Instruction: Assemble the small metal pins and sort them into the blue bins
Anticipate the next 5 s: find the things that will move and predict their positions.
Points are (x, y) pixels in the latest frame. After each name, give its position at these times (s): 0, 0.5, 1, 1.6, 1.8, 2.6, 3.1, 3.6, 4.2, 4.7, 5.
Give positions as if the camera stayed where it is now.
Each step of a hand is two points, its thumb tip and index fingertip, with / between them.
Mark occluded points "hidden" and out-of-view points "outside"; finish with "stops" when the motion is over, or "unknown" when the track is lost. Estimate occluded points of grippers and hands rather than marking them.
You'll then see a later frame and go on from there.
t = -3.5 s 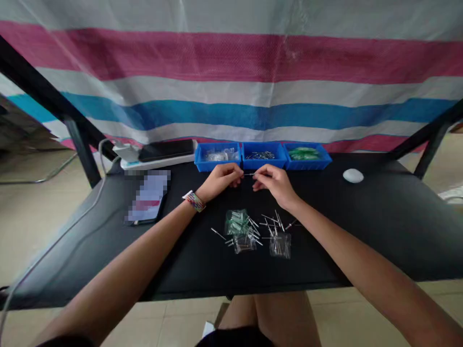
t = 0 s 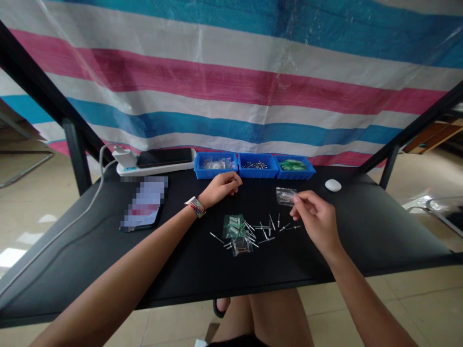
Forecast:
small clear bag of pins: (287, 197) (251, 180) (248, 185) (250, 182) (249, 185) (249, 188) (250, 183) (249, 185) (222, 159) (228, 163) hidden
left hand: (240, 184)/(241, 186) (248, 187)/(244, 190) (246, 188)/(244, 190) (244, 178)/(244, 195) (247, 185)/(246, 192) (247, 188)/(243, 189) (245, 178)/(245, 194) (247, 186)/(244, 189) (226, 161)/(220, 163) (225, 165)/(226, 162) (224, 166)/(223, 156)
right hand: (293, 198)/(291, 203) (255, 180)/(255, 185) (254, 184)/(252, 184) (256, 185)/(255, 184) (254, 186)/(253, 185) (253, 189)/(253, 189) (257, 183)/(254, 182) (258, 185)/(251, 182) (260, 187)/(255, 186) (243, 263)/(244, 246) (244, 246)/(247, 246)

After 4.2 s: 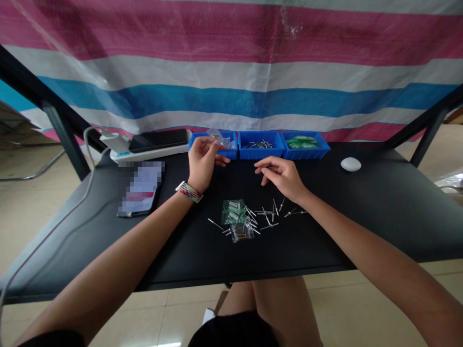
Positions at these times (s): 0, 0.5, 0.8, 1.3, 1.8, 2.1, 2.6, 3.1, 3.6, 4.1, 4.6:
small clear bag of pins: (242, 231) (243, 233) (239, 231) (244, 192) (251, 171) stops
left hand: (221, 140)/(215, 143) (220, 146)/(222, 142) (219, 147)/(218, 136) (230, 154)/(234, 158) (251, 173)/(245, 176) (250, 169)/(243, 175) (250, 168)/(246, 175) (251, 171)/(248, 173) (248, 168)/(248, 175) (250, 170)/(249, 172) (246, 164)/(244, 176)
right hand: (260, 170)/(256, 169) (240, 251)/(242, 233) (242, 233)/(246, 233) (251, 188)/(250, 192) (257, 167)/(255, 168) (257, 168)/(257, 171) (259, 170)/(252, 164) (258, 169)/(258, 168) (260, 171)/(252, 170) (258, 168)/(258, 162) (258, 169)/(256, 168)

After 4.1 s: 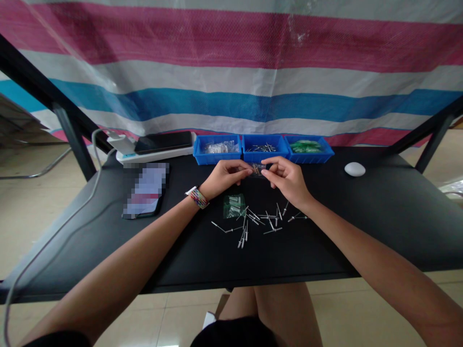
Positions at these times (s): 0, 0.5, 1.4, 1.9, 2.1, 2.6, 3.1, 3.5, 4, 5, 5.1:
small clear bag of pins: (258, 171) (254, 170) (228, 147) hidden hidden hidden hidden hidden hidden hidden hidden
small green bag of parts: (234, 205) (234, 205) (231, 207) (235, 194) (238, 191) (248, 181) (254, 170) stops
left hand: (254, 173)/(253, 175) (250, 167)/(248, 179) (224, 145)/(229, 151) (239, 158)/(240, 165) (241, 160)/(242, 167) (243, 162)/(243, 170) (255, 178)/(251, 179) stops
right hand: (262, 172)/(262, 166) (262, 173)/(260, 171) (248, 220)/(234, 223) (249, 216)/(235, 206) (250, 211)/(238, 207) (258, 189)/(247, 193) (262, 172)/(264, 162) (258, 176)/(262, 176) stops

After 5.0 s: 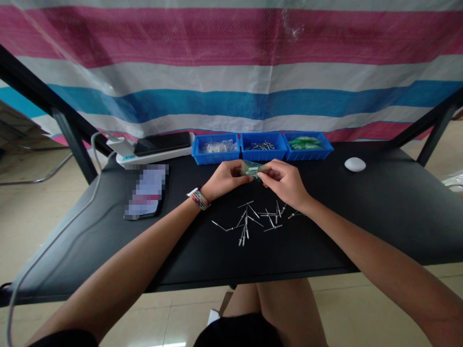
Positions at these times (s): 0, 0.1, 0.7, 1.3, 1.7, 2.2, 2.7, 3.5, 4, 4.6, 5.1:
small green bag of parts: (252, 171) (252, 169) (253, 166) (258, 164) (255, 169) (258, 168) (316, 135) (301, 144) (305, 142) hidden hidden
small metal pin: (246, 203) (246, 203) (246, 203) (246, 203) (246, 203) (246, 203) (246, 203) (246, 203) (246, 201) (256, 172) (257, 170)
left hand: (256, 181)/(250, 177) (256, 178)/(249, 176) (253, 170)/(252, 175) (252, 165)/(244, 180) (252, 168)/(248, 176) (255, 170)/(250, 176) (250, 166)/(251, 174) (251, 168)/(251, 176) (250, 166)/(250, 174) (253, 171)/(249, 180) (255, 175)/(247, 178)
right hand: (257, 175)/(259, 177) (259, 173)/(261, 176) (268, 168)/(260, 157) (265, 167)/(266, 167) (266, 174)/(257, 173) (260, 171)/(258, 167) (327, 136)/(321, 124) (299, 148)/(292, 144) (255, 198)/(257, 202) (263, 176)/(265, 177) (262, 169)/(265, 178)

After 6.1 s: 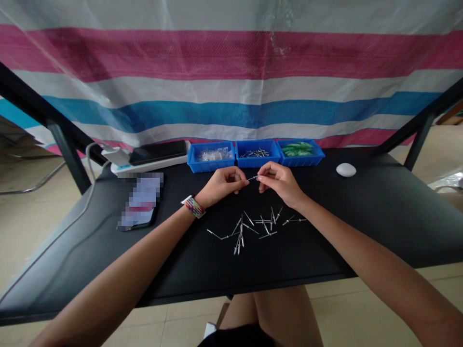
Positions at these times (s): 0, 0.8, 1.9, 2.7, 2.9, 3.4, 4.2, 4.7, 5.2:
small metal pin: (252, 178) (264, 153) hidden hidden hidden hidden hidden hidden hidden
small metal pin: (273, 214) (273, 214) (270, 209) (252, 185) (253, 183) (253, 180) (251, 178) stops
left hand: (252, 183)/(244, 184) (246, 177)/(244, 180) (247, 177)/(245, 183) (248, 180)/(248, 188) (248, 180)/(247, 188) (250, 184)/(244, 184) (248, 179)/(244, 185) (250, 184)/(242, 180) (245, 173)/(242, 179)
right hand: (256, 178)/(261, 176) (273, 158)/(273, 153) (276, 205)/(270, 206) (258, 187)/(262, 186) (257, 185)/(263, 183) (256, 178)/(261, 182) (256, 178)/(260, 177) (257, 176)/(261, 184) (257, 177)/(262, 180)

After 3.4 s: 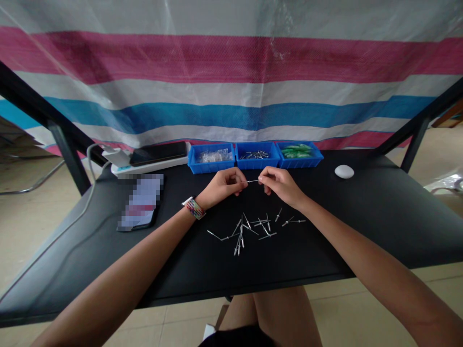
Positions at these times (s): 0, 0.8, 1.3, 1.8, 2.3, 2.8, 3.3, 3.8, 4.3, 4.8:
small metal pin: (252, 181) (251, 179) (252, 180) (250, 178) (253, 179) (264, 154) hidden hidden hidden hidden
small metal pin: (247, 221) (247, 221) (247, 221) (247, 221) (247, 221) (247, 221) (247, 221) (245, 211) (250, 195) (252, 184)
left hand: (250, 186)/(244, 185) (248, 180)/(244, 187) (250, 185)/(242, 181) (245, 175)/(242, 181) (249, 184)/(243, 184) (247, 181)/(245, 181) (246, 181)/(245, 181) (246, 181)/(246, 182) (247, 181)/(245, 184) (249, 184)/(244, 189)
right hand: (256, 179)/(261, 183) (256, 179)/(259, 179) (257, 178)/(260, 186) (257, 179)/(261, 181) (257, 180)/(259, 179) (272, 158)/(272, 154) (253, 202)/(251, 203) (251, 214)/(253, 214) (256, 199)/(256, 199) (253, 189)/(253, 182)

